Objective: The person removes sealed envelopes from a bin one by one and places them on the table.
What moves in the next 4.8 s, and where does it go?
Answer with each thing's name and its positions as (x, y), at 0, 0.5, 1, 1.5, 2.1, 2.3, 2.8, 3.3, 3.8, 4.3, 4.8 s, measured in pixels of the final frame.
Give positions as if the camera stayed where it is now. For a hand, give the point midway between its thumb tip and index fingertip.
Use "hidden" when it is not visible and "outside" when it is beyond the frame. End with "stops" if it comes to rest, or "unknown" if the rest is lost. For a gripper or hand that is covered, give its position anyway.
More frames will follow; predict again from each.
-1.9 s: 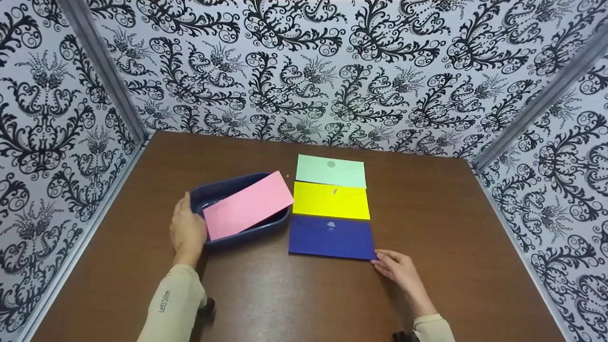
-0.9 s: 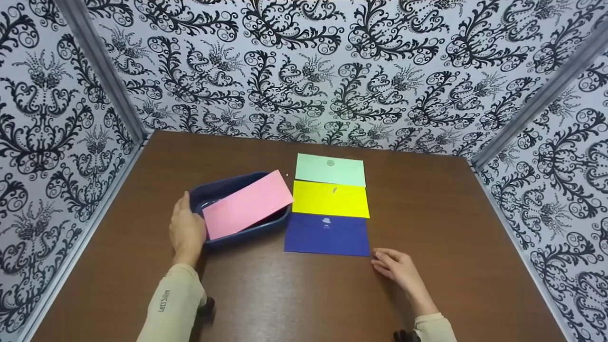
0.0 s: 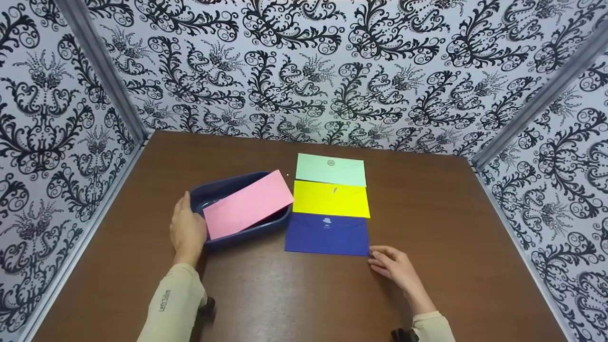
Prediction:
right hand: (374, 253) (369, 251) (362, 247) (351, 241) (337, 232) (331, 229) (322, 225) (315, 220) (306, 211) (299, 203) (295, 197)

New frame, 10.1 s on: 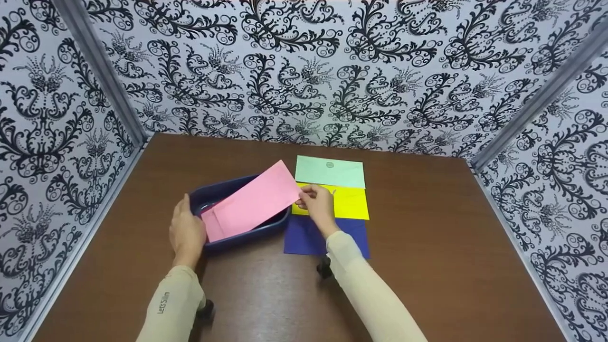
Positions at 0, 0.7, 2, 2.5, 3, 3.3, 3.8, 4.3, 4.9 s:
pink envelope: (257, 200) (273, 189) (335, 169) (353, 168) (365, 169) (373, 169) (384, 170) (393, 172) (402, 176)
right hand: (301, 195) (319, 190) (376, 185) (393, 186) (407, 188) (414, 189) (424, 190) (431, 192) (441, 195)

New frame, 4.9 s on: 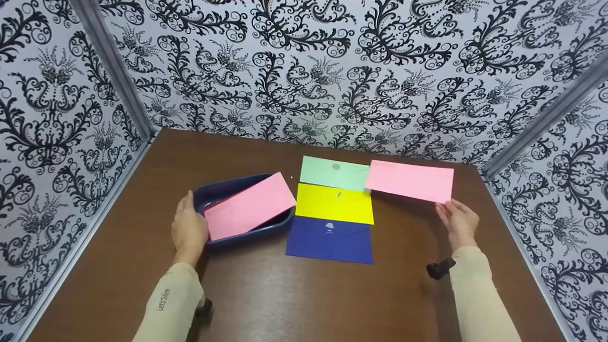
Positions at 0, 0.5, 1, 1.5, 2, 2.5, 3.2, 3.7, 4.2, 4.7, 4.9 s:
right hand: (449, 203) (452, 202) (454, 201) (453, 198) (452, 198) (449, 192) (458, 194) (454, 195) (447, 196) (440, 196) (437, 196)

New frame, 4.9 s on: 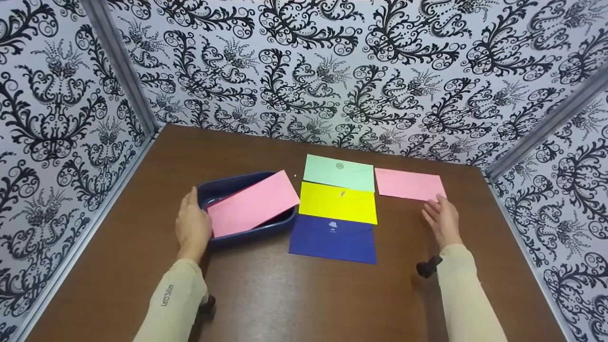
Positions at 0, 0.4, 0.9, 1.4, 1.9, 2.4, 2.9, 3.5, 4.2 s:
right hand: (441, 197) (435, 196) (418, 195) (402, 195) (389, 195) (380, 196) (371, 195) (357, 196) (341, 198)

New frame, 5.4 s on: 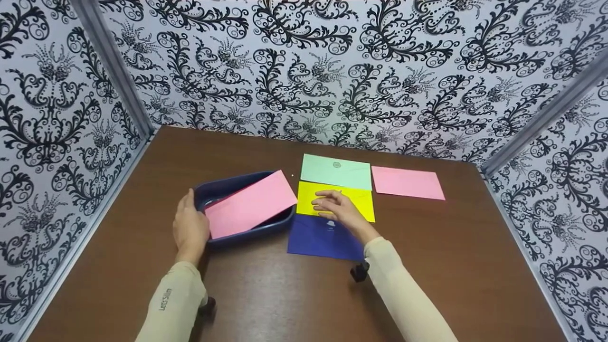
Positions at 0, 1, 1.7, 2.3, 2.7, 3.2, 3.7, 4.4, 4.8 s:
right hand: (319, 201) (312, 204) (307, 201) (301, 199) (298, 199) (293, 203) (292, 208) (295, 208) (297, 206)

